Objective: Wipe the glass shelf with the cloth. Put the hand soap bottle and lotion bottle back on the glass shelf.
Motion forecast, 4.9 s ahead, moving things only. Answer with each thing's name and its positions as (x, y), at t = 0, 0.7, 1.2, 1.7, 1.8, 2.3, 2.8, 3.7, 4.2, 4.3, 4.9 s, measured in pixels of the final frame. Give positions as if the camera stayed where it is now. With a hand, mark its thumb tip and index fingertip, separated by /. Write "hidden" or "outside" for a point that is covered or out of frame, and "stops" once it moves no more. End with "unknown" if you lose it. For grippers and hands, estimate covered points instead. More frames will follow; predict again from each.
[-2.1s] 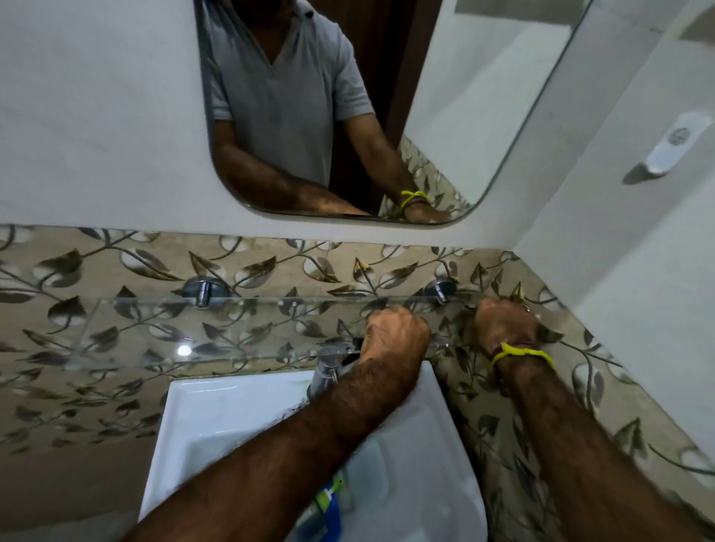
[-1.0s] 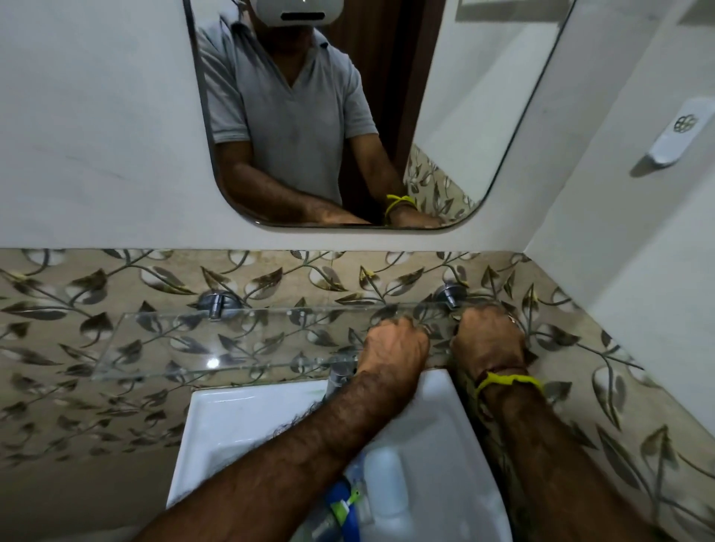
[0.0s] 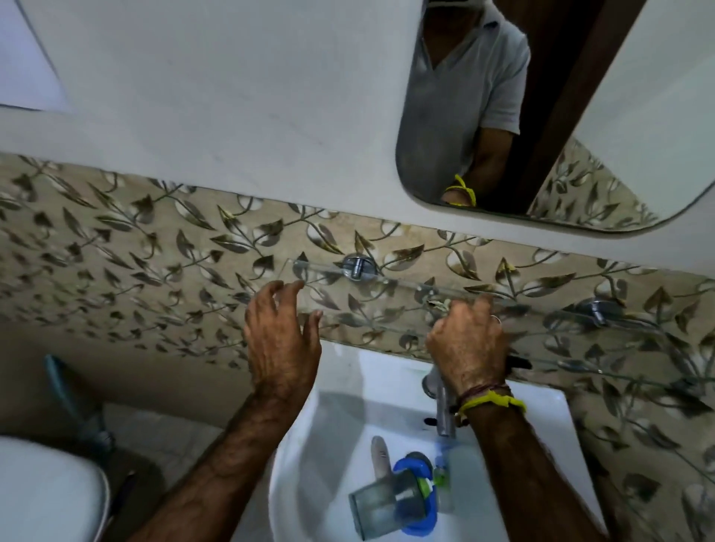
green-brown cloth: (439, 305) (272, 285) (368, 381) (495, 461) (512, 465) (532, 399) (532, 407) stops
left hand: (314, 315)/(298, 287) (265, 337)/(249, 281) (339, 389)/(329, 337) (405, 412)/(403, 381) (410, 408)/(404, 380) (410, 407)/(401, 380) (410, 409)/(402, 377) (356, 462)/(355, 445) (383, 479)/(369, 474) (398, 500)/(374, 475) (401, 537)/(370, 477)
right hand: (446, 317)/(455, 310) (277, 282)/(272, 276) (368, 366)/(364, 359) (508, 451)/(498, 443) (523, 450)/(514, 447) (511, 426)/(511, 395) (511, 440)/(518, 429) (467, 541)/(463, 525) (456, 490)/(462, 510) (467, 486)/(472, 511) (455, 487)/(464, 506)

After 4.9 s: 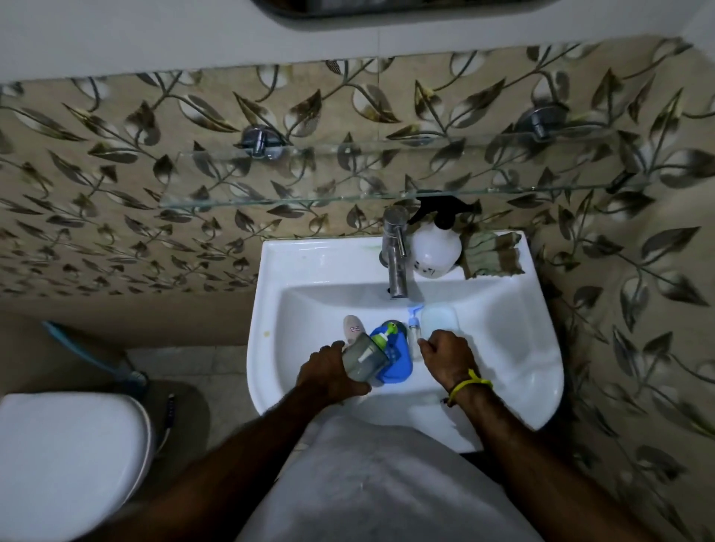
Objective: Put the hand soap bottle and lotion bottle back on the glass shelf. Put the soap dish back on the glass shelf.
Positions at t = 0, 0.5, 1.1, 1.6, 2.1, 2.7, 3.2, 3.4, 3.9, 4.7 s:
hand soap bottle with green pump: (366, 356) (309, 341) (298, 360) (299, 327) (280, 221) (174, 100) (189, 121) (189, 132) stops
pale pink lotion bottle: (353, 330) (353, 330) (343, 333) (355, 330) (358, 217) (281, 88) (270, 129) stops
left hand: (371, 387)/(344, 349) (334, 366)/(292, 336) (310, 391)/(275, 343) (322, 351)/(278, 313) (314, 252)/(247, 213) (229, 136)/(145, 97) (237, 154)/(143, 103) (234, 178)/(132, 146) (351, 323)/(339, 305) (375, 351)/(365, 351)
right hand: (420, 339)/(429, 352) (383, 352)/(387, 343) (331, 333)/(353, 341) (353, 352)/(361, 335) (337, 245)/(365, 219) (264, 133)/(291, 97) (255, 162)/(283, 127) (279, 165)/(307, 132) (424, 321)/(424, 323) (452, 345)/(464, 333)

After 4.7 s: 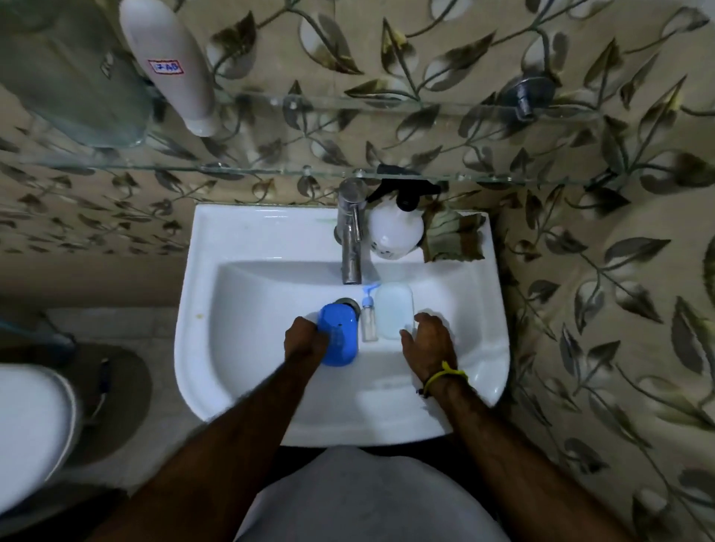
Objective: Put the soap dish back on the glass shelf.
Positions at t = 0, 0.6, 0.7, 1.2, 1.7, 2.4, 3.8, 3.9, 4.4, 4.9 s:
blue soap dish base: (338, 333) (302, 333) (305, 334) (307, 343) (320, 342) (324, 349) (411, 349) (415, 348) (359, 342) (315, 251)
white soap dish lid: (393, 311) (403, 306) (401, 311) (407, 322) (355, 312) (343, 342) (423, 341) (428, 340) (371, 327) (342, 214)
small clear bottle with blue pump: (369, 320) (369, 320) (369, 320) (369, 320) hidden hidden (352, 309) (353, 310) (318, 318) (239, 209)
left hand: (324, 335)/(314, 333) (319, 339)/(298, 338) (324, 340)/(303, 337) (339, 348)/(309, 341) (341, 324)/(322, 287) (339, 323)/(328, 302) (363, 320)/(356, 316) (358, 322)/(353, 313) (332, 327)/(321, 306) (271, 214)/(234, 183)
right hand: (404, 330)/(418, 317) (414, 316)/(431, 296) (421, 319)/(427, 296) (420, 311)/(414, 296) (344, 317)/(354, 310) (339, 331)/(338, 311) (405, 349)/(429, 318) (409, 350)/(431, 319) (361, 357)/(369, 304) (344, 275)/(366, 182)

